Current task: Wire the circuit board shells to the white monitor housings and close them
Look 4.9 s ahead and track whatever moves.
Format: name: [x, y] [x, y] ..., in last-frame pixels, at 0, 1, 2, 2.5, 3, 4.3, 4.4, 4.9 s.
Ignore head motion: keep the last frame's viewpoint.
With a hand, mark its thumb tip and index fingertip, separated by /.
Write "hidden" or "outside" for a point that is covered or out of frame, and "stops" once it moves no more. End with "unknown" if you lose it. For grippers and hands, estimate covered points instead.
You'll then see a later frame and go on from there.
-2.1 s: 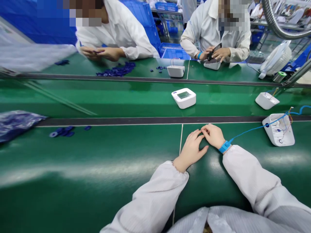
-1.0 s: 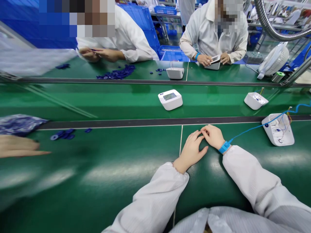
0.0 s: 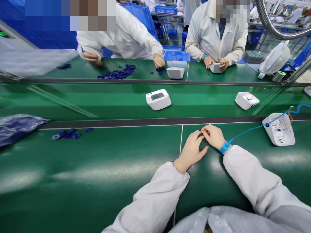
right hand: [203, 131]/[202, 132] [203, 131]/[202, 132] [203, 131]/[202, 132] [203, 131]/[202, 133] [203, 131]/[202, 132] [203, 131]/[202, 132] [203, 131]/[202, 132] [203, 111]/[201, 103]

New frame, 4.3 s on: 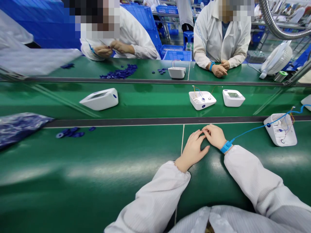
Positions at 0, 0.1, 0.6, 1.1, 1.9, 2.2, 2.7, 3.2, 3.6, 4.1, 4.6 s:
open white monitor housing with wires: [202, 100] [202, 100] [202, 100] [208, 112] [268, 131] stops
right hand: [204, 131]/[202, 132] [204, 131]/[203, 132] [204, 111]/[202, 103] [209, 124]/[210, 127] [244, 133]/[245, 133] [208, 138]/[209, 140] stops

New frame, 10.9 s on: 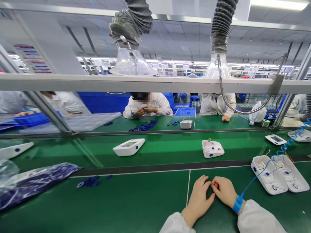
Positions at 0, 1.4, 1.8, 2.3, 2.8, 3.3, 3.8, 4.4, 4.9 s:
open white monitor housing with wires: [213, 149] [213, 149] [213, 149] [213, 149] [213, 149] [202, 166] [220, 209] stops
left hand: [212, 196]/[213, 185] [214, 196]/[214, 185] [214, 196]/[214, 185] [214, 195]/[214, 185] [198, 164]/[196, 157] [195, 167]/[194, 172] [207, 196]/[215, 184] [208, 195]/[215, 189] [209, 196]/[216, 189]
right hand: [214, 186]/[214, 189] [215, 187]/[216, 190] [214, 187]/[215, 190] [215, 187]/[216, 190] [214, 186]/[215, 189] [223, 169]/[220, 168] [218, 172]/[217, 174] stops

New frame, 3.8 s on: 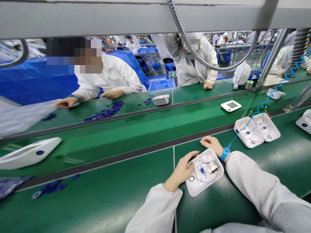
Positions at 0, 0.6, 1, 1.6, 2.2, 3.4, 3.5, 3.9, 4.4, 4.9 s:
white display shell with green circuit board: [231, 106] [231, 106] [231, 106] [231, 106] [231, 106] [231, 106] [231, 106] [198, 113] [209, 117] hidden
left hand: [193, 164]/[199, 153] [193, 164]/[200, 157] [194, 164]/[200, 157] [195, 163]/[200, 155] [197, 161]/[200, 155] [196, 161]/[200, 155] [196, 161]/[200, 156] [194, 162]/[199, 157] [192, 156]/[195, 153] [150, 166]/[185, 150]
right hand: [201, 142]/[201, 144] [202, 142]/[202, 144] [202, 142]/[202, 144] [202, 142]/[202, 144] [202, 142]/[202, 145] [202, 143]/[200, 145] [200, 141]/[198, 142] [193, 125]/[192, 119] [215, 116]/[221, 108] [185, 152]/[179, 135]

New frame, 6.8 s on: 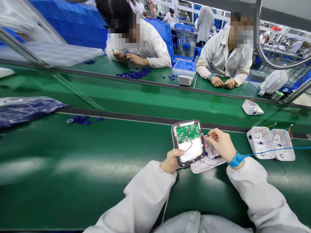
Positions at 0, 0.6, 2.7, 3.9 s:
white display shell with green circuit board: [189, 143] [190, 143] [196, 146] [189, 142]
left hand: [185, 152]/[200, 136] [188, 154]/[199, 138] [192, 157]/[199, 140] [190, 150]/[201, 136]
right hand: [208, 138]/[208, 137] [205, 142]/[206, 146] [203, 143]/[203, 129] [208, 162]/[212, 163]

